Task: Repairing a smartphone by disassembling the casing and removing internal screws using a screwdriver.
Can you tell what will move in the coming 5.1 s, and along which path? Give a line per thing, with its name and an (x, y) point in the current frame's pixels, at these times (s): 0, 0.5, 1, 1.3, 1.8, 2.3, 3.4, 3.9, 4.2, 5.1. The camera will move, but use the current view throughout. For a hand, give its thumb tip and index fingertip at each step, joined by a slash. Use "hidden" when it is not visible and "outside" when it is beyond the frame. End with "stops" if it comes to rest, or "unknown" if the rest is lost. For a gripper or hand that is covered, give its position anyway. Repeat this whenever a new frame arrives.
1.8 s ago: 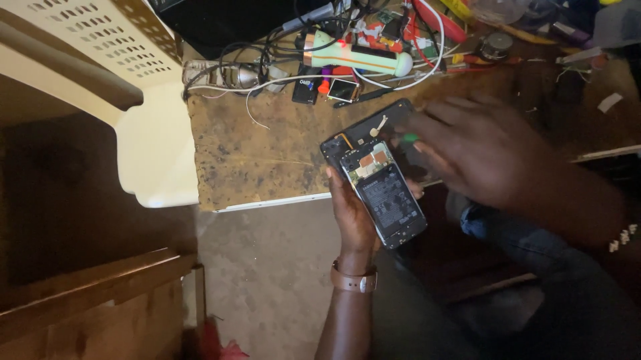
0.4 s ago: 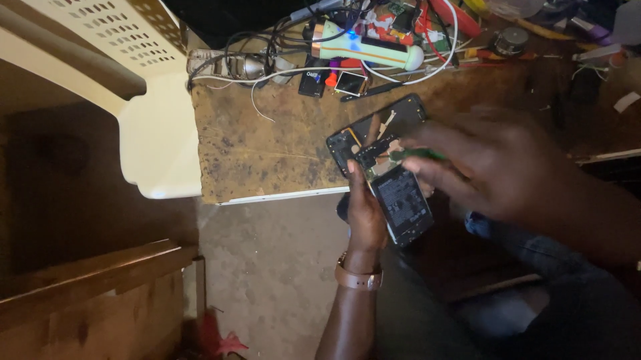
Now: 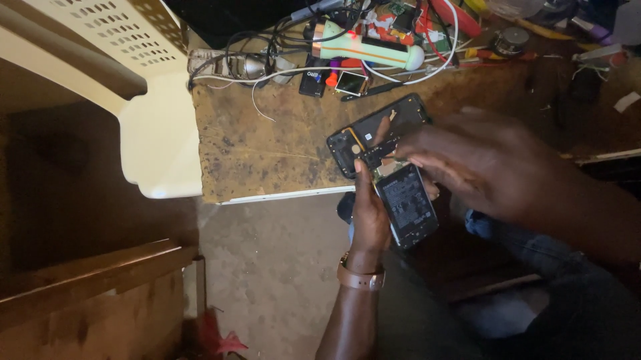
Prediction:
right hand: (420, 170)/(400, 153) (415, 162)/(408, 149) (421, 152)/(410, 140) (413, 170)/(407, 148) (417, 159)/(402, 146) (423, 173)/(401, 153) (425, 181)/(403, 154) (418, 168)/(407, 144) (421, 174)/(411, 151) (419, 162)/(401, 142)

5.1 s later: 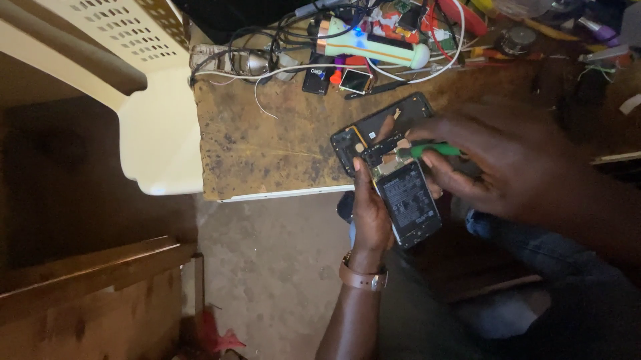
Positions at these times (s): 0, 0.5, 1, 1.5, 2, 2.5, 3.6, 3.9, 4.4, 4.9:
green-handled screwdriver: (431, 150) (430, 151) (430, 151) (416, 156) (425, 156) (429, 152) (428, 151) (429, 152) (429, 152) (413, 157)
right hand: (425, 160)/(408, 140) (424, 160)/(407, 137) (424, 161)/(406, 138) (427, 168)/(407, 153) (419, 173)/(414, 153) (425, 160)/(406, 146) (423, 160)/(408, 145) (424, 162)/(406, 147) (424, 163)/(406, 145) (426, 177)/(410, 160)

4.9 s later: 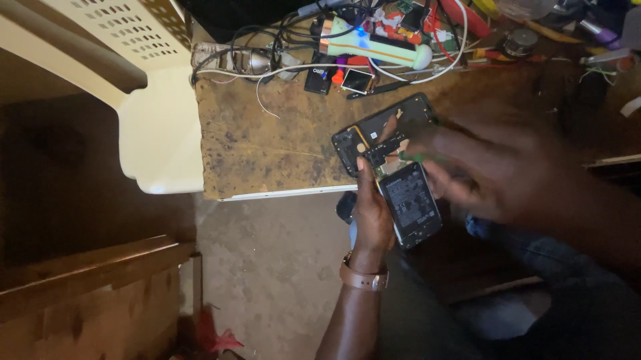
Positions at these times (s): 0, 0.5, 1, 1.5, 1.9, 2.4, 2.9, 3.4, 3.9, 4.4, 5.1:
opened smartphone with exposed battery: (404, 192) (404, 192) (402, 191) (405, 192) (409, 195) (410, 195) (411, 196) (411, 195) (387, 188) (384, 183) (399, 189)
green-handled screwdriver: (416, 157) (427, 156) (433, 152) (470, 140) (418, 158) (414, 159) (414, 164) (412, 152) (425, 123) (420, 119) (455, 106)
left hand: (360, 159)/(392, 119) (360, 158)/(391, 122) (358, 159)/(397, 128) (361, 158)/(398, 123) (366, 166)/(387, 138) (366, 161)/(400, 135) (367, 162)/(395, 139) (385, 176)/(381, 148) (340, 162)/(367, 124) (335, 162)/(365, 123) (348, 161)/(388, 115)
right hand: (428, 177)/(413, 159) (422, 172)/(416, 154) (427, 158)/(413, 136) (455, 140)/(454, 135) (411, 172)/(400, 157) (410, 172)/(396, 152) (401, 176)/(400, 156) (402, 164)/(397, 145) (407, 137)/(418, 132) (410, 131)/(412, 121) (474, 88)/(457, 91)

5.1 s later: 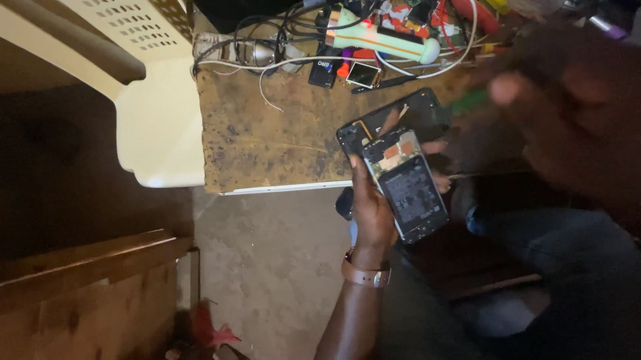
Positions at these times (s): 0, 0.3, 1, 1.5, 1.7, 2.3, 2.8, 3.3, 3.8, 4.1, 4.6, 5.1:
green-handled screwdriver: (468, 102) (431, 148) (426, 151) (426, 175) (423, 171) (431, 170) (439, 161) (429, 165) (419, 159) (418, 158) (420, 156) (422, 153)
left hand: (354, 157)/(395, 112) (363, 157)/(404, 114) (361, 157)/(399, 116) (357, 154)/(389, 112) (362, 154)/(386, 107) (368, 154)/(399, 115) (374, 153)/(403, 112) (372, 163)/(384, 130) (361, 157)/(387, 138) (363, 149)/(390, 108) (372, 153)/(399, 114) (368, 152)/(394, 115)
right hand: (489, 84)/(470, 87) (436, 150)/(424, 137) (424, 155)/(411, 145) (426, 182)/(416, 172) (425, 183)/(420, 170) (441, 187)/(413, 172) (432, 189)/(421, 164) (426, 197)/(410, 164) (400, 166)/(390, 147) (414, 181)/(402, 156) (418, 164)/(418, 145) (436, 166)/(401, 146)

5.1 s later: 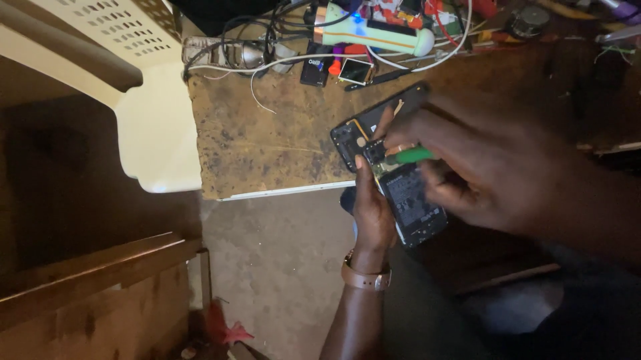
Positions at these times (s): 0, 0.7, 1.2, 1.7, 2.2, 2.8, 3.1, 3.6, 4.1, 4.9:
green-handled screwdriver: (413, 156) (410, 159) (416, 162) (431, 123) (434, 127) (431, 134) (420, 145) (429, 136) (427, 138) (438, 135)
left hand: (360, 154)/(387, 112) (359, 154)/(390, 110) (359, 153)/(389, 110) (340, 162)/(409, 130) (342, 154)/(390, 115) (350, 153)/(391, 109) (350, 152)/(388, 109) (360, 154)/(397, 114) (361, 156)/(428, 146) (356, 153)/(393, 117)
right hand: (428, 169)/(390, 150) (426, 168)/(394, 156) (412, 168)/(396, 145) (437, 135)/(419, 111) (432, 138)/(417, 120) (424, 148)/(410, 121) (422, 151)/(399, 131) (423, 157)/(393, 125) (421, 138)/(407, 128) (422, 155)/(418, 137)

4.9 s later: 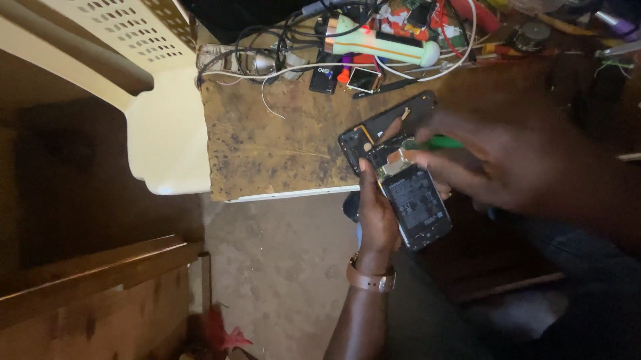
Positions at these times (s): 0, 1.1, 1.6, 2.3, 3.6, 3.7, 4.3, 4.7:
opened smartphone with exposed battery: (410, 193) (416, 196) (417, 195) (413, 194) (384, 184) (384, 180) (387, 183) (393, 186)
left hand: (362, 159)/(398, 126) (369, 163)/(431, 158) (370, 162)/(432, 156) (368, 161)/(424, 147) (331, 158)/(367, 125) (331, 159)/(366, 126) (334, 162)/(370, 125) (341, 164)/(381, 130)
right hand: (427, 161)/(423, 144) (426, 149)/(434, 130) (439, 154)/(418, 134) (433, 157)/(416, 133) (399, 100)/(370, 87) (399, 97)/(389, 87) (367, 81)/(351, 81) (470, 88)/(477, 57)

